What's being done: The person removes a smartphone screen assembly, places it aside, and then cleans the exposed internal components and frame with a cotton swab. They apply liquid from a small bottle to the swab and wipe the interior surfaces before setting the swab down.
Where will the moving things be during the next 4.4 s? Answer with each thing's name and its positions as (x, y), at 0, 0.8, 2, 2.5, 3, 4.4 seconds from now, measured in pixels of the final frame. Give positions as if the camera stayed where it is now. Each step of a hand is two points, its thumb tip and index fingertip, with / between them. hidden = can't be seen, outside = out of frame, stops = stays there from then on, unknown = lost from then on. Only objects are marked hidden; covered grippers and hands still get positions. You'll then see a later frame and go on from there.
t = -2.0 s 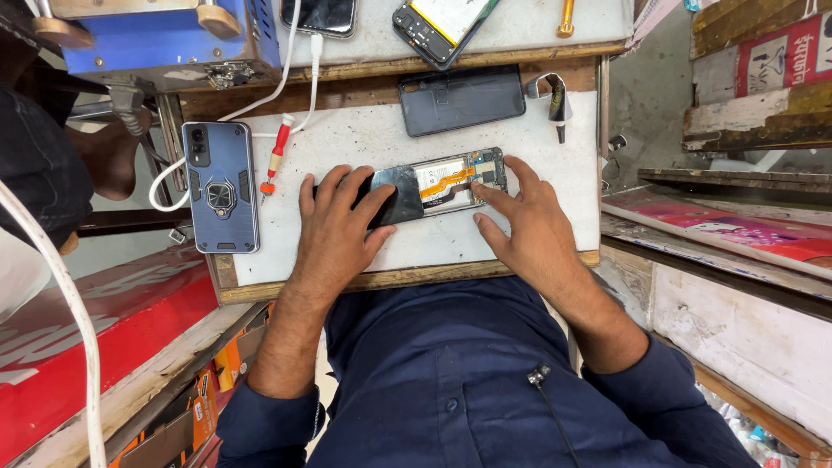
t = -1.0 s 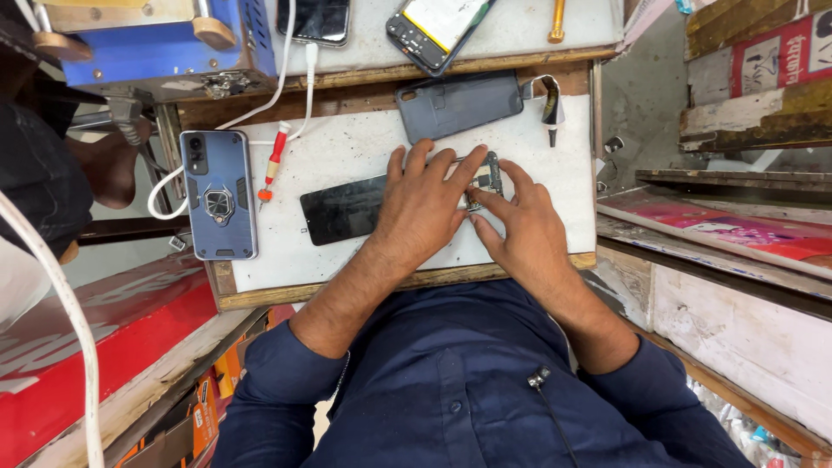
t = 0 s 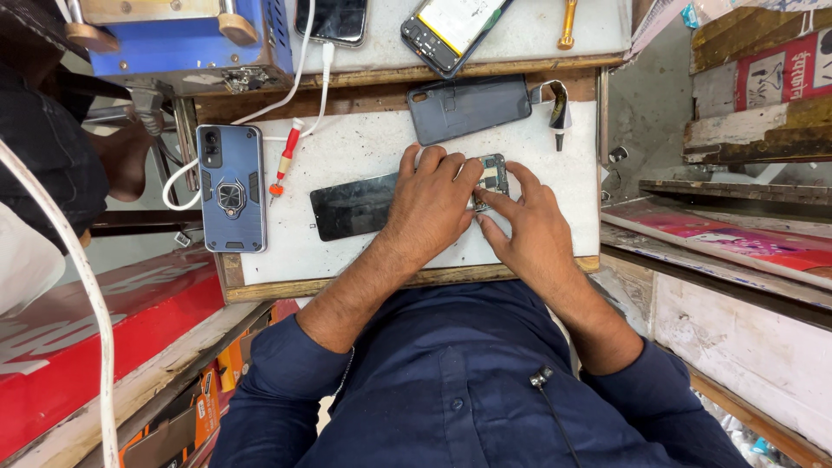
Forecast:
smartphone in blue ring-holder case: (231, 189) (233, 183) (230, 205) (217, 203) (220, 180) (235, 181)
left hand: (468, 215)/(476, 165) (264, 203)/(219, 176) (265, 228)/(218, 206) (198, 219)/(205, 189) (255, 201)/(208, 190) (372, 240)/(371, 197)

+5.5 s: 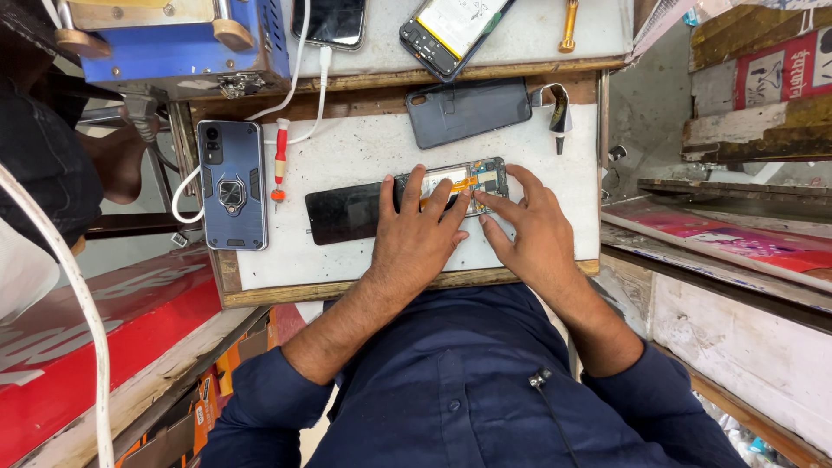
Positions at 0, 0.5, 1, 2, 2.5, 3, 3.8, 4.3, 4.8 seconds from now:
black phone screen with flex cable: (359, 213) (359, 213) (359, 211) (326, 167) (327, 179) stops
opened phone chassis with orange ribbon cable: (452, 190) (452, 190) (451, 189) (447, 191) (443, 198) (442, 210) (442, 206) (442, 199) (441, 194)
left hand: (465, 239)/(466, 196) (465, 237)/(465, 195) (446, 234)/(456, 205) (371, 187)/(350, 160) (400, 215)/(388, 180) (408, 220)/(390, 186) (397, 220)/(389, 205) (285, 165)/(278, 152) (393, 164)/(388, 146)
right hand: (484, 224)/(480, 194) (487, 195)/(492, 162) (498, 180)/(494, 166) (497, 179)/(493, 167) (486, 210)/(489, 175) (481, 230)/(493, 172) (482, 207)/(486, 193) (476, 201)/(483, 187) (466, 195)/(474, 179)

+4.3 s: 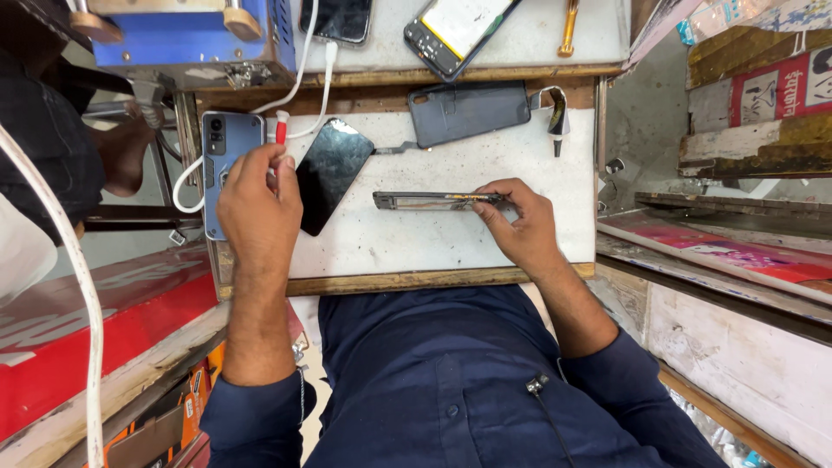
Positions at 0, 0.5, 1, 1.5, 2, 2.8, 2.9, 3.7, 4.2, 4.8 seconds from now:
opened phone chassis with orange ribbon cable: (441, 202) (440, 197) (423, 203) (429, 203) (428, 203) (434, 177) (432, 177) (425, 180) stops
white toothbrush: hidden hidden hidden hidden hidden (424, 204) (422, 200) (432, 208) (440, 222) (439, 223)
left hand: (287, 162)/(281, 149) (394, 164)/(390, 146) (388, 93)/(378, 64) unknown
right hand: (475, 205)/(482, 191) (465, 199)/(474, 182) (455, 202)/(462, 186) (455, 198)/(462, 180) (454, 201)/(459, 185) (459, 190)/(463, 168) (458, 190)/(461, 168) (456, 199)/(457, 178) (457, 204)/(458, 184) (459, 207)/(459, 187)

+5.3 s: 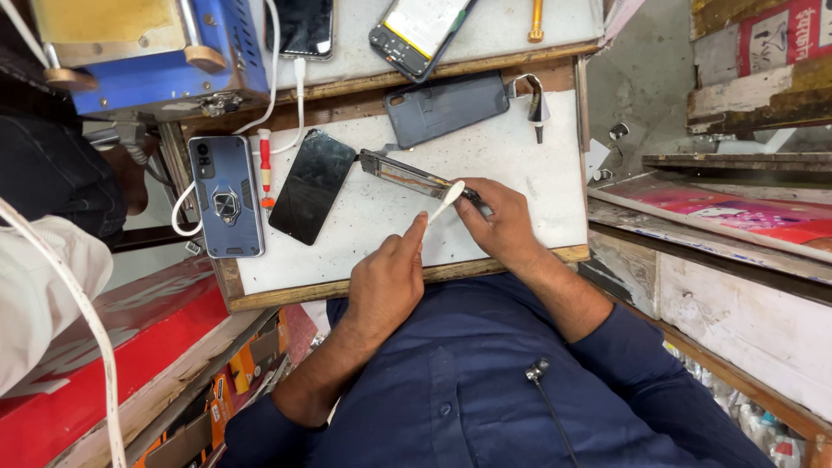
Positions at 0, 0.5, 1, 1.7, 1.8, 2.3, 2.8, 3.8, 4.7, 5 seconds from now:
white toothbrush: (435, 214) (435, 185) (469, 188) (418, 183) (414, 197) (440, 221) (437, 220) (432, 215) (432, 223) (388, 213)
left hand: (412, 247)/(414, 209) (429, 211)/(423, 183) (439, 195)/(443, 188) (416, 200)/(408, 194) (410, 214)/(401, 209) (424, 233)/(418, 222) (428, 240)/(422, 226) (426, 237)/(418, 225) (424, 244)/(420, 234) (386, 233)/(386, 223)

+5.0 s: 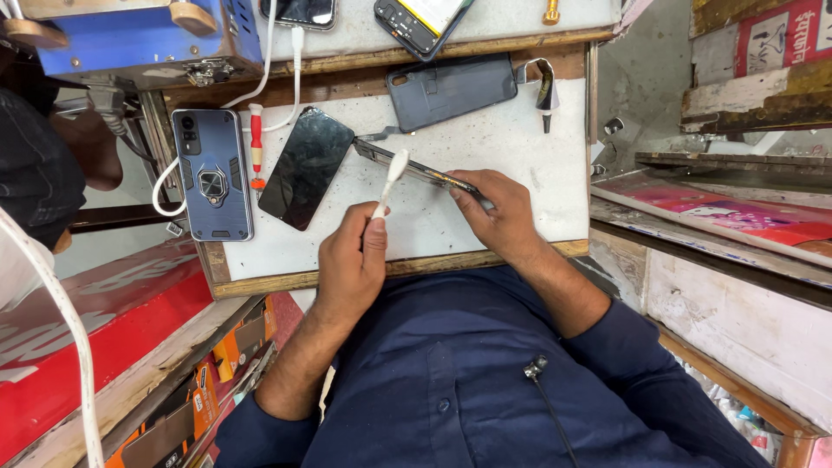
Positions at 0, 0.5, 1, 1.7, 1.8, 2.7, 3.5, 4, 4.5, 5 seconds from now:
opened phone chassis with orange ribbon cable: (419, 169) (419, 175) (419, 177) (419, 184) (419, 185) (439, 178) (437, 184) (437, 185) (416, 180) (411, 178)
white toothbrush: (383, 199) (385, 197) (473, 188) (326, 202) (328, 201) (325, 190) (320, 194) (343, 189) (346, 185) (427, 240)
left hand: (381, 220)/(381, 210) (404, 214)/(399, 201) (463, 194)/(465, 171) (354, 215)/(353, 215) (355, 216)/(355, 216) (341, 211)/(347, 203) (343, 206)/(341, 218) (370, 212)/(362, 197) (378, 212)/(368, 190) (414, 254)/(402, 240)
right hand: (453, 193)/(450, 174) (455, 195)/(452, 174) (463, 198)/(455, 179) (457, 196)/(451, 181) (457, 197)/(451, 182) (477, 188)/(473, 174) (480, 189)/(472, 180) (495, 183)/(480, 181) (503, 185)/(473, 177) (459, 237)/(449, 219)

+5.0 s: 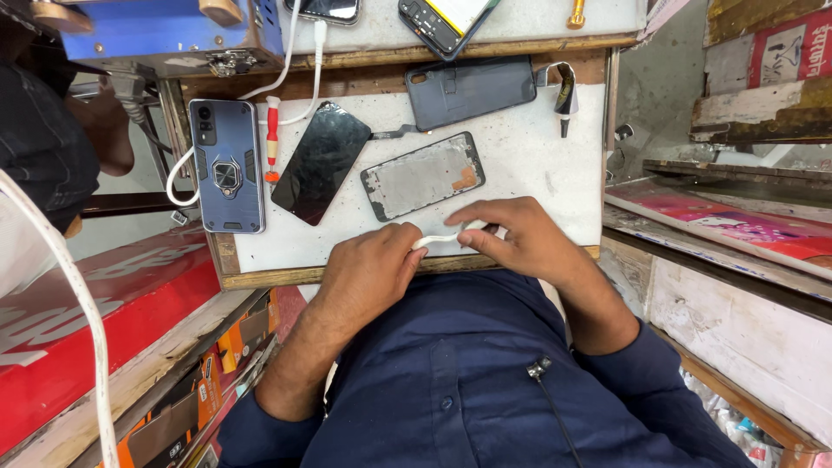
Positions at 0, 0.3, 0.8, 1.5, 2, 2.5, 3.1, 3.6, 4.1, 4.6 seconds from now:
opened phone chassis with orange ribbon cable: (422, 177) (422, 177) (426, 171) (424, 169) (427, 185) (423, 182) (425, 182) (421, 182) (423, 183) (444, 194)
white toothbrush: (435, 239) (609, 122) outside hidden hidden hidden hidden hidden hidden hidden
left hand: (422, 252)/(411, 238) (364, 213)/(336, 174) (390, 213)/(378, 207) (406, 216)/(392, 170) (408, 227)/(388, 173) (281, 148)/(264, 137) (408, 224)/(382, 172) (408, 230)/(400, 209) (416, 229)/(386, 171) (458, 254)/(453, 219)
right hand: (468, 237)/(458, 219) (606, 143)/(606, 126) outside (490, 188)/(493, 139) (478, 209)/(469, 144) (479, 197)/(476, 138) (476, 204)/(464, 142) (499, 179)/(493, 158) (469, 194)/(469, 149) (461, 183)/(447, 148)

